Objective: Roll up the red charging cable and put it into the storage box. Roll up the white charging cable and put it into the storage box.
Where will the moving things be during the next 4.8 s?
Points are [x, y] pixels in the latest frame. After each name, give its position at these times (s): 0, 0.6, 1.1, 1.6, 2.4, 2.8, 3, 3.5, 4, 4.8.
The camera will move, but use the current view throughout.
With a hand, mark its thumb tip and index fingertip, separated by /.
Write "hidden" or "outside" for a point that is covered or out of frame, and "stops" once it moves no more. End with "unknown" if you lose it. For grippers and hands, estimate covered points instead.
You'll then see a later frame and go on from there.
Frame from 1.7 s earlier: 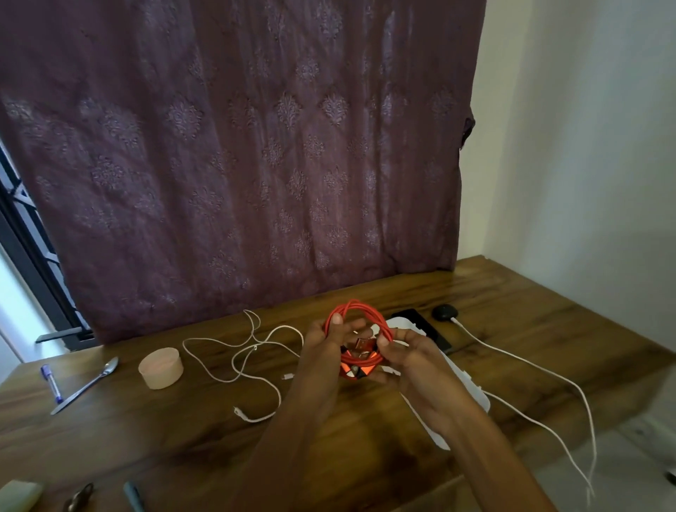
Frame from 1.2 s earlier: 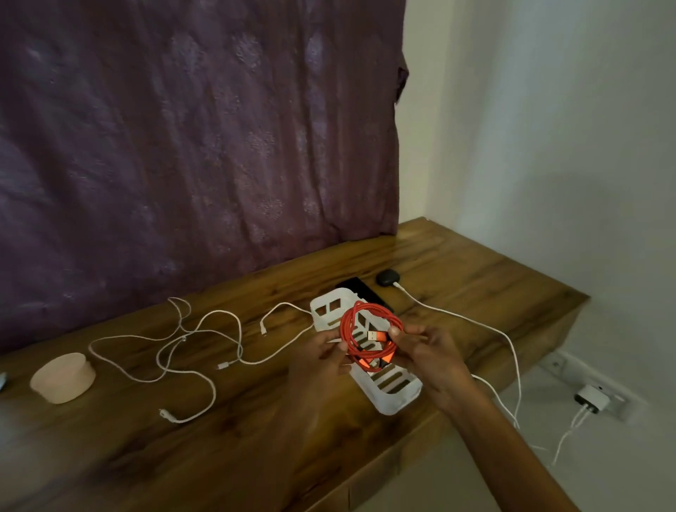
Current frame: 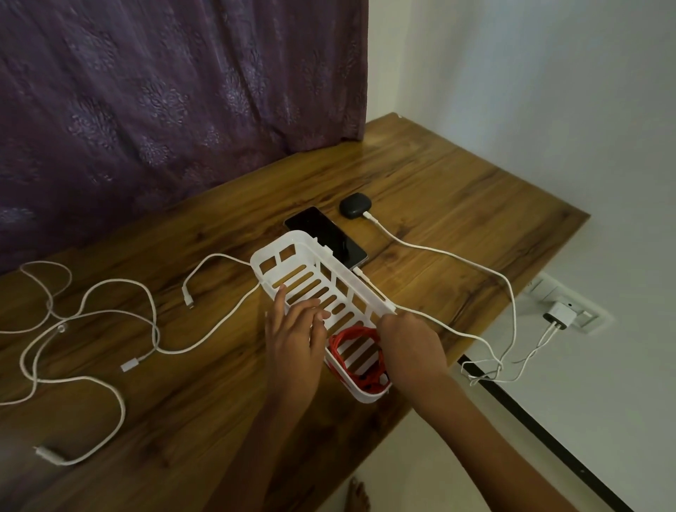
red charging cable: [357, 359] [358, 357] [370, 342] [370, 342] [370, 342] [370, 342] [370, 342] hidden hidden hidden
thick white charging cable: [100, 343] [100, 343] [100, 343] [99, 344] outside [49, 262] [38, 209] [1, 210] [0, 159] outside
left hand: [316, 317]/[321, 310] [316, 319]/[319, 307] [132, 481]/[134, 458] outside outside unknown
right hand: [375, 338]/[375, 318] [363, 340]/[368, 317] [172, 438]/[182, 431] [63, 471]/[68, 431] outside outside outside outside outside outside

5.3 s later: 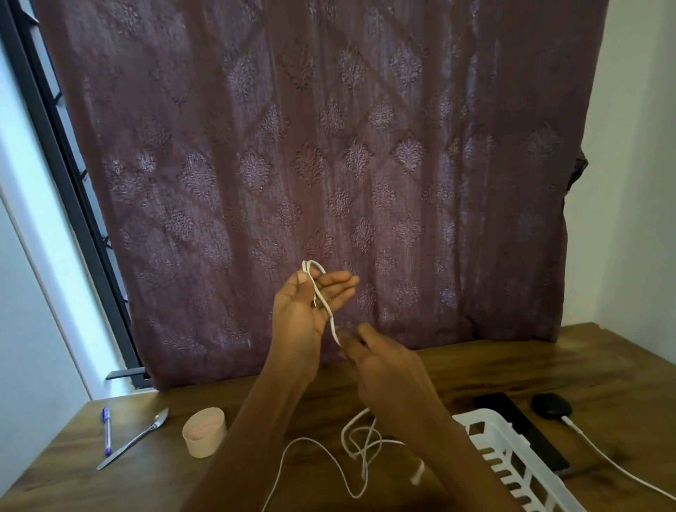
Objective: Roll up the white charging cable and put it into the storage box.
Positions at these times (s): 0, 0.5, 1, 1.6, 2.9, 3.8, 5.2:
thick white charging cable: [322, 298] [352, 313] [354, 293] [341, 291] [362, 295] [326, 286] [339, 304]
thin white charging cable: [336, 464] [336, 464] [391, 445] [364, 408] [417, 428] [370, 415] [402, 452]
left hand: [308, 268]/[331, 273] [342, 297]/[360, 311] [338, 282]/[357, 305] [320, 268]/[342, 288] [338, 273]/[361, 291] [299, 266]/[323, 277] [315, 284]/[340, 298]
right hand: [348, 350]/[339, 340] [358, 319]/[366, 313] [363, 281]/[357, 279] [379, 297]/[394, 282] [385, 306]/[367, 305] [385, 314]/[377, 306] [363, 286]/[359, 278]

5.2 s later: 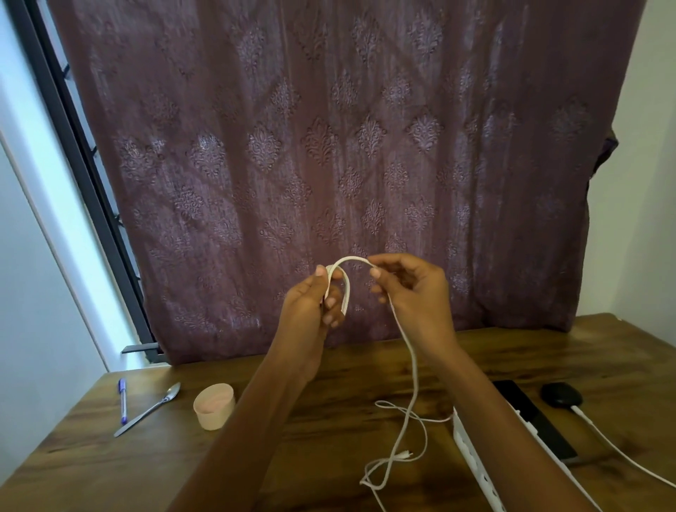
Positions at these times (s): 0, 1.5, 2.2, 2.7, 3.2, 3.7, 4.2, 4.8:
thick white charging cable: [346, 285] [320, 303] [349, 315] [354, 335] [367, 357] [360, 343] [366, 361] [331, 354]
left hand: [323, 264]/[348, 278] [321, 278]/[342, 300] [328, 283]/[345, 299] [327, 308]/[352, 328] [339, 335]/[363, 350] [335, 335]/[358, 349] [334, 342]/[358, 358] [300, 344]/[322, 347]
right hand: [372, 267]/[368, 259] [337, 275]/[331, 276] [362, 296]/[348, 279] [362, 336]/[356, 325] [373, 366]/[382, 350] [378, 351]/[368, 370] [402, 355]/[402, 357] [447, 343]/[420, 355]

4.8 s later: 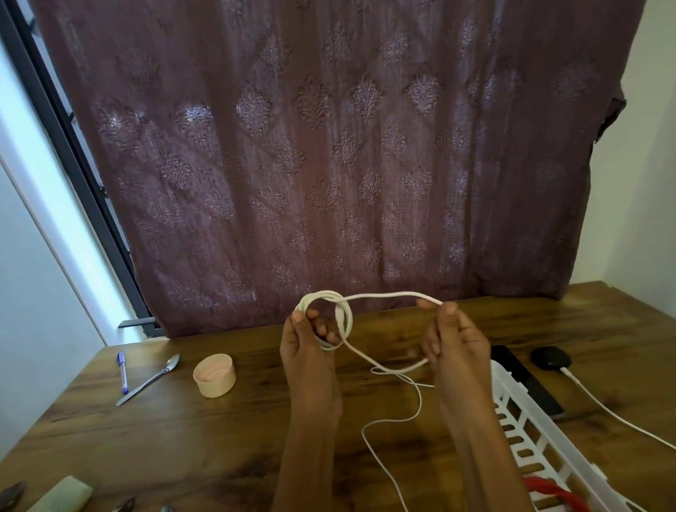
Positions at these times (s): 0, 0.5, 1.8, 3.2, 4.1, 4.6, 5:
thick white charging cable: [330, 319] [360, 317] [396, 331] [377, 333] [397, 356] [392, 344] [399, 355]
left hand: [298, 310]/[320, 312] [331, 305]/[354, 309] [377, 307]/[384, 294] [364, 304]/[372, 294] [389, 327]/[406, 315] [373, 323]/[381, 307] [392, 330]/[401, 307]
right hand: [445, 304]/[418, 317] [395, 320]/[388, 300] [401, 320]/[391, 331] [416, 311]/[400, 333] [425, 331]/[419, 317] [401, 336]/[412, 325] [407, 339]/[401, 324]

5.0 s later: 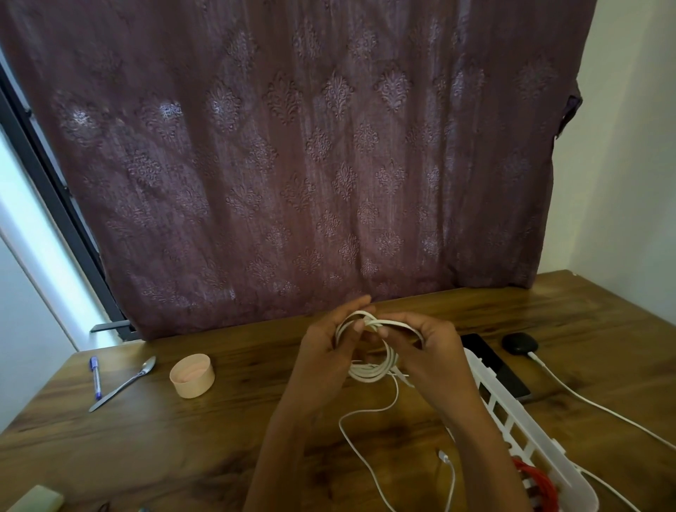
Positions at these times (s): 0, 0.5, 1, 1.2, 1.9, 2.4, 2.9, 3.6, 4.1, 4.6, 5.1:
thick white charging cable: [368, 344] [359, 337] [357, 332] [357, 331] [336, 314] [324, 319] [375, 350] [369, 342] [385, 331] [367, 315] [371, 331]
left hand: [362, 320]/[370, 298] [344, 313]/[356, 295] [343, 308]/[352, 290] [344, 306]/[354, 287] [321, 300]/[324, 276] [308, 302]/[308, 280] [371, 329]/[383, 318] [355, 319]/[367, 307] [361, 314]/[371, 291] [346, 304]/[351, 284] [361, 312]/[360, 291]
right hand: [375, 329]/[368, 314] [397, 322]/[406, 303] [367, 324]/[362, 318] [371, 322]/[358, 321] [349, 306]/[352, 325] [373, 304]/[366, 320] [381, 311]/[378, 318] [373, 330]/[372, 308] [402, 318]/[393, 292] [374, 316]/[373, 335] [396, 310]/[387, 320]

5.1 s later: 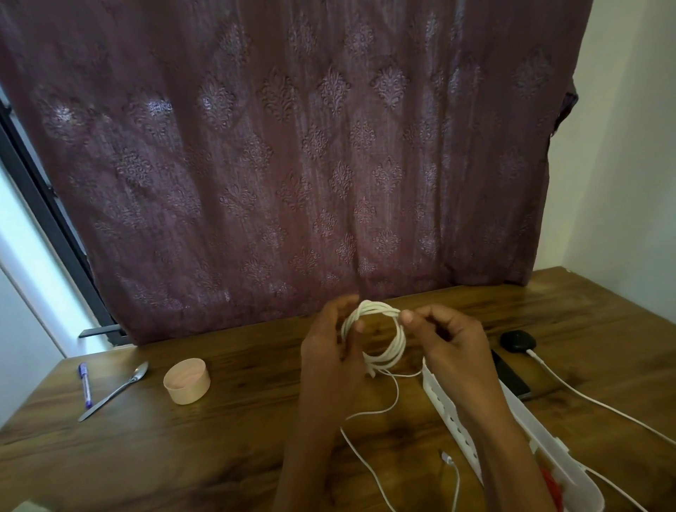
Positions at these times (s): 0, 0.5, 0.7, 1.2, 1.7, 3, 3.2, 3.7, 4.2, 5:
thick white charging cable: [375, 335] [377, 340] [373, 339] [377, 327] [392, 326] [491, 383] [492, 402] [483, 421] [483, 421] [475, 425]
left hand: [363, 314]/[363, 293] [361, 317]/[372, 306] [357, 317]/[364, 303] [359, 306]/[365, 290] [381, 319]/[387, 328] [464, 405]/[451, 386] [489, 440]/[470, 396] [497, 448]/[468, 405] [494, 441]/[466, 390] [405, 458]/[412, 426]
right hand: [400, 312]/[391, 323] [411, 318]/[403, 314] [395, 315]/[379, 331] [388, 327]/[393, 301] [410, 322]/[419, 299] [498, 390]/[498, 374] [499, 407]/[499, 398] [501, 421]/[499, 413] [497, 417]/[492, 405] [425, 479]/[411, 462]

